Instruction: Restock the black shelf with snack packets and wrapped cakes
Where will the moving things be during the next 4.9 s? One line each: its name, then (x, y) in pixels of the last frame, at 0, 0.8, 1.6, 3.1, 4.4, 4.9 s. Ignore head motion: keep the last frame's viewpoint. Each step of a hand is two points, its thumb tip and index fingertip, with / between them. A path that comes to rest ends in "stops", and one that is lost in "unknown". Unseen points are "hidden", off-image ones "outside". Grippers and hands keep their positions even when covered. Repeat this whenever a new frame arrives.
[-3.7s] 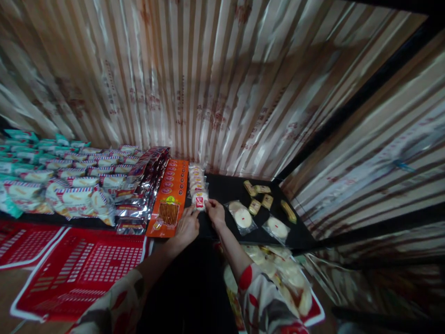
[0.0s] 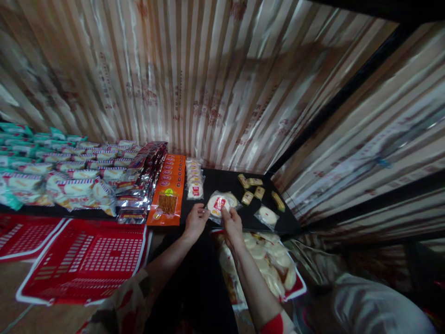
round white wrapped cake with red label: (219, 204) (197, 217) (196, 195) (197, 196) (197, 196) hidden
round white wrapped cake with red label: (230, 199) (230, 199) (230, 199) (216, 218) (205, 212) (198, 206)
left hand: (209, 211)/(205, 206) (192, 212)/(195, 208) (193, 209)/(198, 200) (205, 226)/(207, 215) (208, 231)/(206, 229) (196, 214)/(201, 210)
right hand: (222, 207)/(222, 206) (201, 215)/(201, 207) (201, 195)/(201, 195) (223, 223)/(221, 217) (212, 210)/(211, 207) (205, 202)/(204, 198)

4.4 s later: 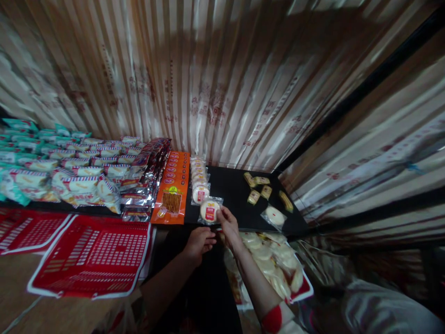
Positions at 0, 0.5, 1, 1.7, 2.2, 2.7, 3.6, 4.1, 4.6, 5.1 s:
round white wrapped cake with red label: (209, 212) (202, 204) (201, 195) (199, 192) (197, 189) (198, 188) (198, 189) (197, 188) (197, 186) (195, 192)
left hand: (213, 232)/(211, 230) (201, 214)/(206, 209) (208, 209)/(207, 199) (202, 205)/(204, 196) (200, 204)/(202, 194) (201, 203)/(202, 193) (201, 204)/(203, 195) (203, 202)/(203, 193) (204, 200)/(203, 190) (209, 212)/(216, 205)
right hand: (217, 210)/(216, 207) (209, 201)/(209, 197) (221, 183)/(217, 180) (214, 172)/(209, 169) (211, 161)/(203, 161) (213, 162)/(206, 161) (211, 162)/(203, 163) (196, 159)/(194, 158) (198, 159)/(197, 156) (255, 204)/(261, 201)

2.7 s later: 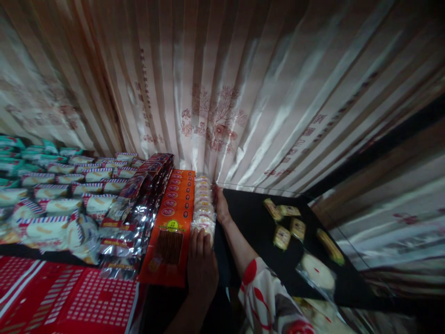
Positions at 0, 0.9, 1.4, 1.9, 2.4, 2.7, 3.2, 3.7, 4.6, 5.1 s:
round white wrapped cake with red label: (318, 272) (318, 272) (318, 272) (318, 272) (307, 273) (301, 274) (248, 320) (222, 303) (203, 249) (201, 245)
left hand: (208, 251)/(209, 235) (207, 251)/(210, 236) (210, 249)/(210, 234) (211, 245)/(210, 229) (220, 270)/(229, 258) (224, 293)/(235, 282) (232, 319)/(236, 288) (213, 291)/(213, 281) (200, 278)/(203, 254) (199, 271)/(201, 251)
right hand: (223, 189)/(213, 184) (221, 188)/(210, 186) (202, 183)/(199, 180) (204, 182)/(202, 178) (286, 256)/(292, 248) (292, 285)/(288, 271) (261, 315)/(251, 315) (240, 307)/(236, 281) (209, 242)/(208, 241) (207, 244)/(212, 233)

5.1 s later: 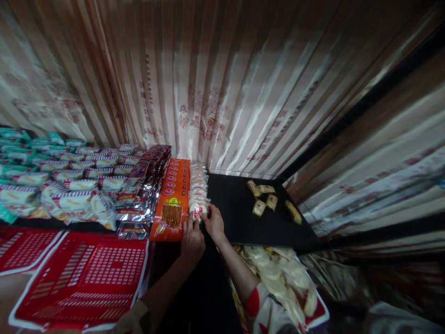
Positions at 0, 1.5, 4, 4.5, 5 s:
red basket of wrapped cakes: (280, 286) (272, 306) (236, 292) (234, 289) (244, 296)
left hand: (197, 231)/(198, 219) (191, 328)/(202, 320) (196, 307)/(187, 288) (213, 320)/(213, 295) (223, 310)/(231, 294)
right hand: (203, 213)/(206, 206) (249, 316)/(242, 305) (256, 300)/(247, 295) (274, 280)/(265, 267) (282, 273)/(273, 266)

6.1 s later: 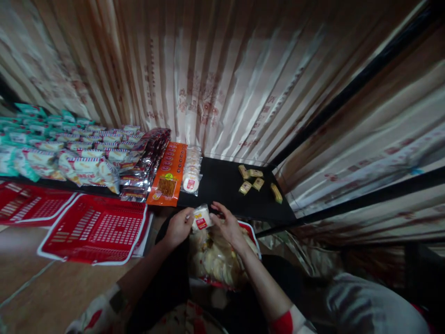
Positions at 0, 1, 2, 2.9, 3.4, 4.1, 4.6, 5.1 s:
round white wrapped cake with red label: (201, 220) (192, 191) stops
round white wrapped cake with red label: hidden hidden (200, 230) (217, 215) (220, 197) (223, 177) (218, 169) (211, 154)
left hand: (192, 217)/(197, 214) (187, 200)/(191, 192) (199, 243)/(200, 229) (208, 210)/(209, 207) (210, 200)/(209, 196) (217, 181)/(215, 175) (215, 167)/(219, 160) (216, 167)/(221, 163)
right hand: (211, 216)/(212, 204) (196, 190)/(197, 189) (204, 237)/(203, 232) (227, 226)/(221, 226) (231, 203)/(233, 198) (226, 184)/(227, 184) (222, 171)/(221, 169) (214, 158)/(215, 159)

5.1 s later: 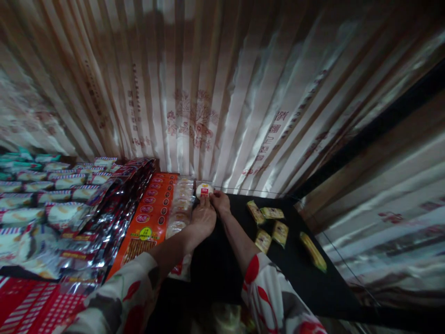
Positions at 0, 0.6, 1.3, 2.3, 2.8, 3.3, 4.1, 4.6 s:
round white wrapped cake with red label: hidden hidden hidden outside (234, 315) (230, 272) (206, 203) (202, 193)
left hand: (212, 212)/(219, 205) (210, 210)/(215, 208) outside/(237, 328) unknown
right hand: (210, 194)/(211, 194) (208, 191)/(208, 191) (241, 276)/(235, 269) outside/(238, 323) (245, 329)/(245, 305) (241, 282)/(249, 257) (211, 203)/(210, 201) (207, 197)/(208, 194)

